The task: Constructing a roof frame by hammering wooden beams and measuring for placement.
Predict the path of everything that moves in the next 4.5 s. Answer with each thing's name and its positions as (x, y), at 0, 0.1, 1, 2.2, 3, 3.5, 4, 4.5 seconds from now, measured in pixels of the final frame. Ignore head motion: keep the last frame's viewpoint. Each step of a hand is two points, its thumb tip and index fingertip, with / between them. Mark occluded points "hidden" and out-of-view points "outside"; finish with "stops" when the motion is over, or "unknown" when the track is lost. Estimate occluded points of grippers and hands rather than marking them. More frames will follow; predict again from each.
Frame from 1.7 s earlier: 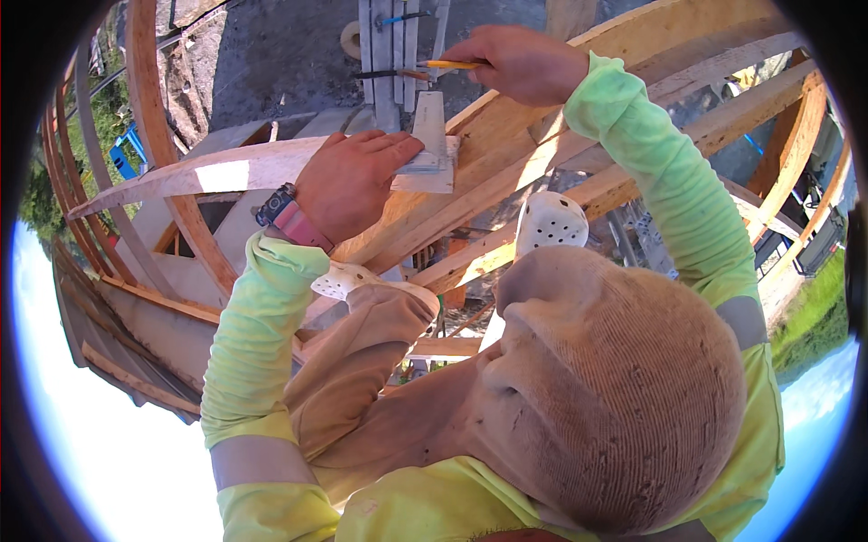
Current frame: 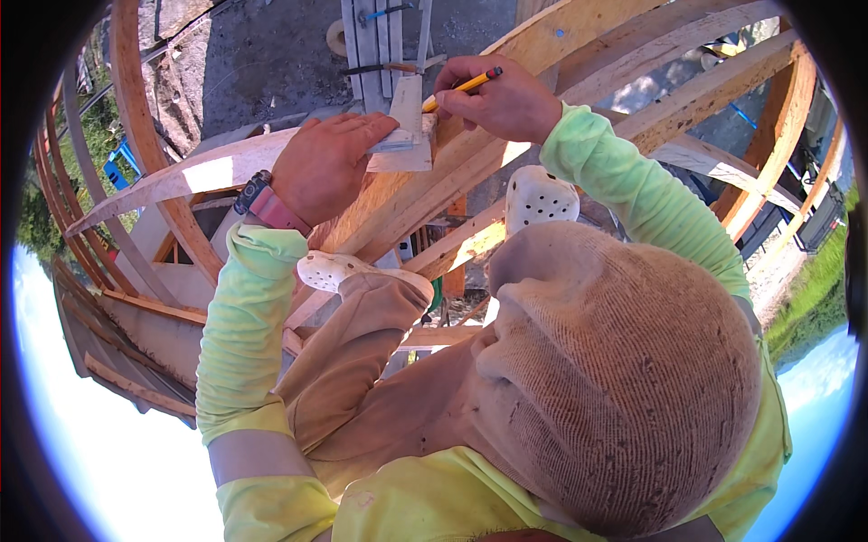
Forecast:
yellow pencil: (462, 88) (463, 89) (469, 84) (471, 80) (473, 85) (463, 82) (462, 79) (498, 123)
right hand: (441, 99)/(444, 99) (441, 98)/(445, 100) (449, 90)/(454, 98) (451, 89)/(453, 93) (447, 96)/(450, 107) (439, 89)/(443, 96) (437, 98)/(441, 95) (470, 150)/(483, 159)

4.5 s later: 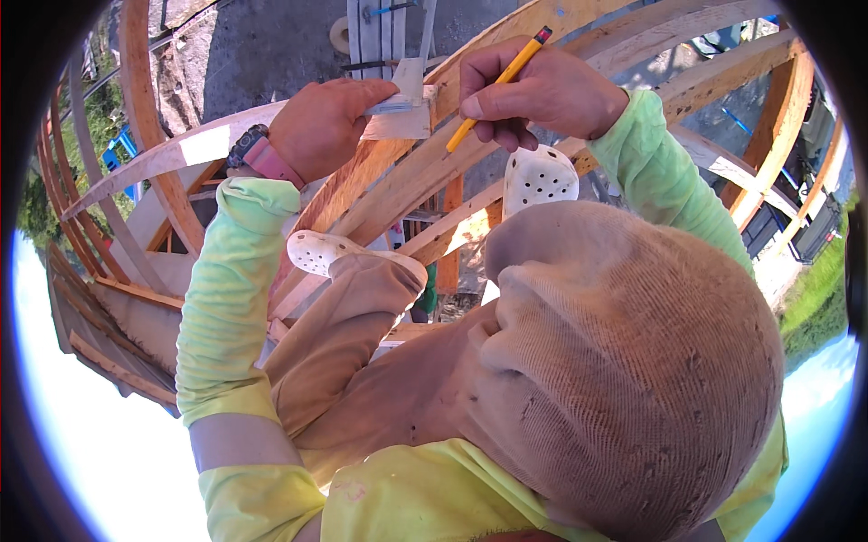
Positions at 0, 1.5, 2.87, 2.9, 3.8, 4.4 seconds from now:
yellow pencil: (499, 87) (461, 109) (477, 65) stops
left hand: (363, 113)/(388, 90) (345, 130)/(374, 94) (354, 126)/(391, 95) stops
right hand: (470, 111)/(483, 122) (447, 134)/(445, 116) (455, 87)/(461, 78) stops

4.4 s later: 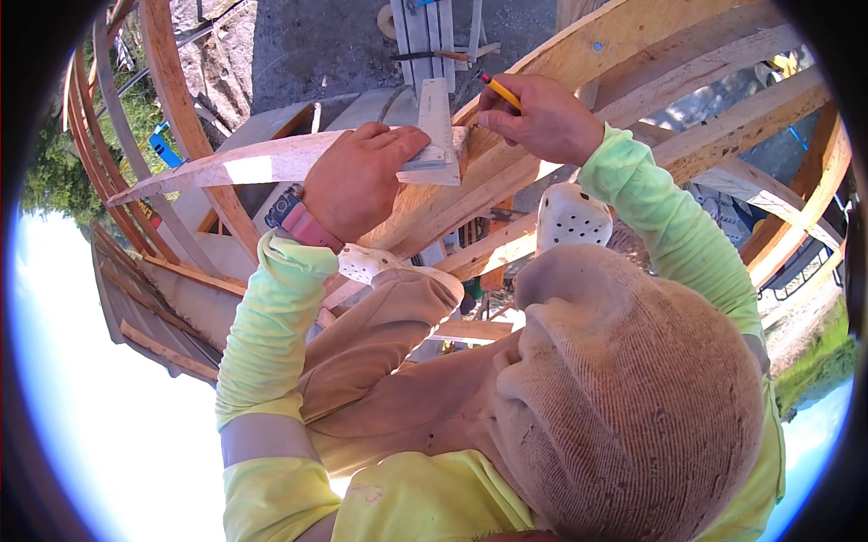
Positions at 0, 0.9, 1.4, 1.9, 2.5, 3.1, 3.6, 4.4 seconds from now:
yellow pencil: (509, 96) (510, 94) (509, 72) (492, 98) (510, 90) (503, 119) (495, 96) (494, 99)
right hand: (485, 118)/(493, 111) (485, 111)/(494, 110) (495, 57)/(497, 88) (474, 98)/(479, 106) (493, 86)/(489, 101) (483, 111)/(482, 130) (479, 95)/(484, 113) (475, 97)/(480, 112)

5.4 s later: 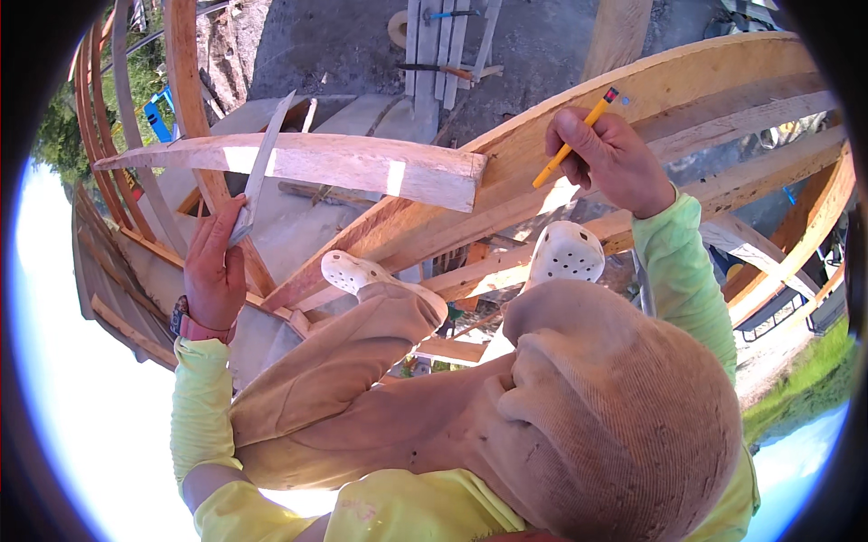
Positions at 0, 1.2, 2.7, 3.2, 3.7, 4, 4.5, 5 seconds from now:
yellow pencil: (575, 138) (533, 124) (522, 136) (524, 134) (526, 130) (562, 100) (532, 147) (509, 161)
metal try square: (259, 173) (394, 129) (390, 140) (390, 138) (389, 135) (395, 125) stops
left hand: (226, 245)/(239, 196) (373, 190)/(377, 149) (378, 196)/(372, 145) (379, 195)/(372, 145) (376, 191)/(373, 144) (377, 181)/(377, 143) (370, 178)/(378, 136) (369, 176)/(381, 132)
right hand: (566, 117)/(565, 162) (493, 142)/(499, 148) (483, 154)/(488, 155) (485, 147)/(489, 153) (484, 146)/(488, 153) (515, 108)/(517, 115) (512, 166)/(513, 166) (486, 209)/(493, 150)

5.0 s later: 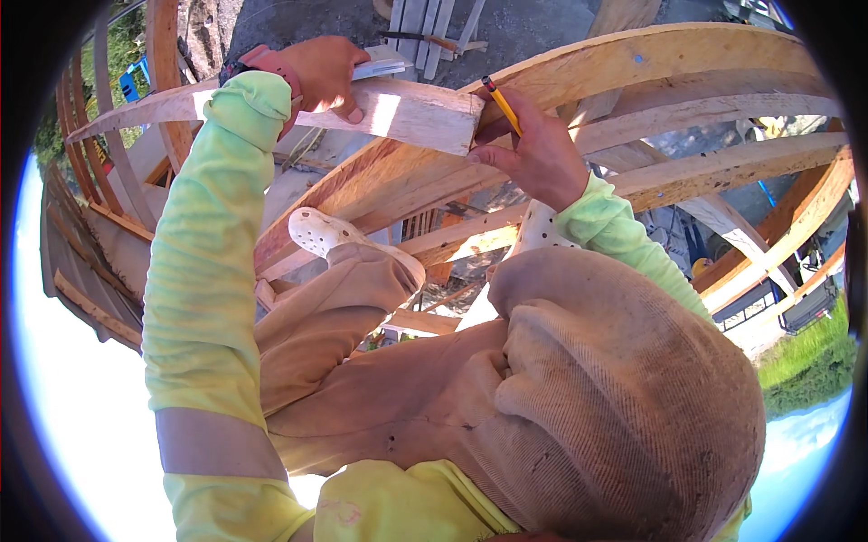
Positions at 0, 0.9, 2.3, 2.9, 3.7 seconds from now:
yellow pencil: (506, 110) (514, 108) (508, 104) (538, 84) (537, 83)
metal try square: (381, 64) (459, 62) (454, 69) (458, 79) (451, 84)
left hand: (347, 120)/(364, 76) (454, 127)/(478, 104) (455, 124)/(482, 109) (417, 99)/(425, 69) (423, 94)/(429, 80)
right hand: (477, 159)/(488, 99) (480, 143)/(497, 86) (477, 138)/(483, 86) (499, 113)/(508, 75) (502, 103)/(509, 81)

